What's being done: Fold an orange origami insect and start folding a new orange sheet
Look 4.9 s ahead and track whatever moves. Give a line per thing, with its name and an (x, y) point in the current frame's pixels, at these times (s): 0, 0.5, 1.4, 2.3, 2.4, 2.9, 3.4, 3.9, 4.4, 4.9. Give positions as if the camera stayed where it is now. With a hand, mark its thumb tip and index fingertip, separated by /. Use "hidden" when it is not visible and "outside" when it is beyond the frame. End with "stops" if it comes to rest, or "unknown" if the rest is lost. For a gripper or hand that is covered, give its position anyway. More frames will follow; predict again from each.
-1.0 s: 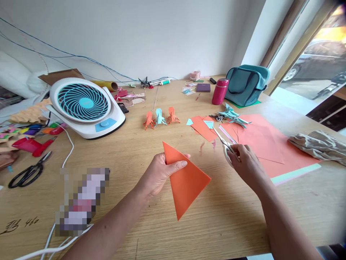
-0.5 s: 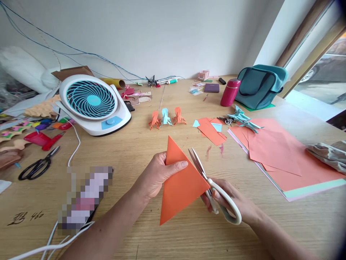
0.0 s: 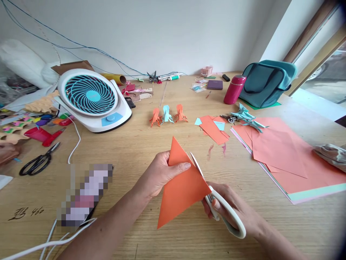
orange folded paper triangle: (181, 186) (180, 186) (180, 187) (178, 187) (178, 187) (178, 187) (178, 187) (179, 189) (183, 188) (182, 173)
white-handled scissors: (215, 195) (214, 194) (214, 195) (213, 195) (213, 195) (213, 195) (212, 195) (213, 196) (215, 180) (241, 156)
left hand: (195, 165)/(191, 163) (192, 165)/(190, 163) (194, 165)/(190, 163) (192, 164)/(188, 164) (192, 164)/(188, 163) (192, 164)/(187, 164) (192, 164)/(186, 166) (194, 166)/(189, 168) (194, 165)/(187, 168) (183, 150)/(179, 157)
right hand: (207, 199)/(209, 211) (208, 201)/(209, 209) (208, 202)/(211, 212) (206, 204)/(210, 209) (206, 204)/(208, 208) (205, 201)/(208, 207) (205, 200)/(207, 207) (204, 200)/(213, 209) (206, 184)/(216, 192) (241, 161)/(245, 163)

